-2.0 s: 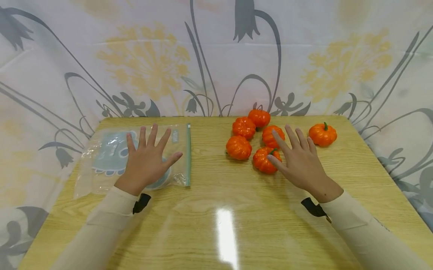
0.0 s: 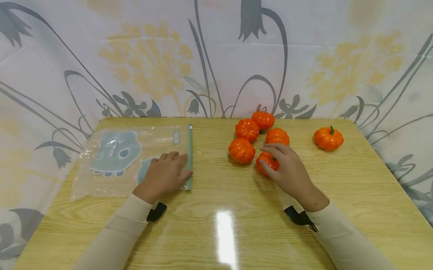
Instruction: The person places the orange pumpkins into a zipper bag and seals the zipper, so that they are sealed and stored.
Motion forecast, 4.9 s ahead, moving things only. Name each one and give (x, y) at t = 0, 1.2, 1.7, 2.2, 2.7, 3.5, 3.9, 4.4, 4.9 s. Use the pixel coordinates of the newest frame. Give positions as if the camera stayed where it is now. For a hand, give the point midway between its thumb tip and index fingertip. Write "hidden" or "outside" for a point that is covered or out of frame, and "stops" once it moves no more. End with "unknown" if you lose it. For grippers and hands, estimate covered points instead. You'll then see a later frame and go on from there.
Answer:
right hand: (262, 156) (239, 155) (239, 157) stops

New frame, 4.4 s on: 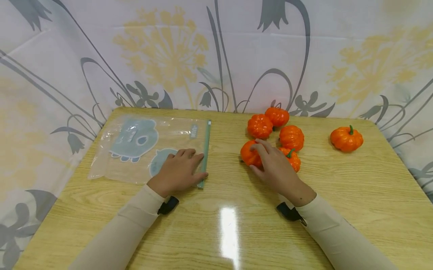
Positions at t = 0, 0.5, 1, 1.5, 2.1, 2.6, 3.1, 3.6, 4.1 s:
clear zipper bag with blue cartoon print: (153, 151) (153, 151) (154, 151) (157, 151) (158, 153) (159, 154) stops

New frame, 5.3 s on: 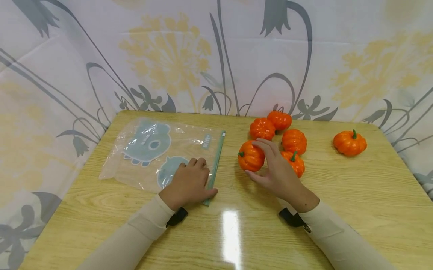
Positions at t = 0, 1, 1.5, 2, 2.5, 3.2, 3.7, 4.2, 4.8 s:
clear zipper bag with blue cartoon print: (164, 157) (167, 155) (168, 155) (171, 157) (175, 156) (181, 157) (181, 156) (182, 156) (185, 157)
small orange pumpkin: (251, 156) (251, 156) (250, 156) (246, 157) (243, 160) stops
left hand: (212, 188) (215, 173) (216, 176) (218, 177) (220, 174) (227, 175) (225, 169) (225, 165) (226, 165)

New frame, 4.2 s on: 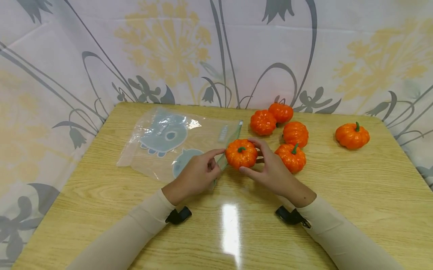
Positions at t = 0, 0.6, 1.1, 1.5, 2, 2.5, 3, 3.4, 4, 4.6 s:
clear zipper bag with blue cartoon print: (181, 149) (184, 150) (186, 152) (187, 153) (188, 154) (187, 156) stops
small orange pumpkin: (242, 154) (242, 155) (242, 155) (242, 157) (241, 159) (238, 159) (236, 159) (234, 157) (230, 158) (226, 157)
left hand: (225, 158) (226, 158) (230, 160) (231, 161) (234, 164) (236, 167) stops

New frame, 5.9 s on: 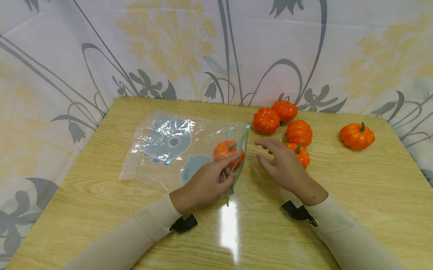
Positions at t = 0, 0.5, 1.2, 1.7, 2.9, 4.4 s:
small orange pumpkin: (294, 157) (294, 157) (294, 157) (294, 157) (290, 159) (280, 160)
right hand: (257, 149) (265, 144) (272, 142) (279, 141) (284, 157) (276, 160)

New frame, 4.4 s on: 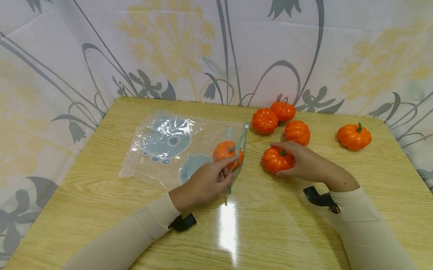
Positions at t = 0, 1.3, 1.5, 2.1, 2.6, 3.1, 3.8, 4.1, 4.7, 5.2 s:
small orange pumpkin: (228, 154) (228, 154) (228, 154) (228, 154) (228, 154) (228, 154) (224, 153) (224, 153) (220, 153) (216, 153)
small orange pumpkin: (278, 160) (268, 162) (265, 163) (261, 162) (259, 161) (257, 159) (254, 159) (254, 157) (250, 157) (246, 158)
right hand: (274, 160) (264, 162) (263, 162) (259, 162) (257, 160) (255, 158) (254, 158) (253, 156) (254, 156) (250, 158)

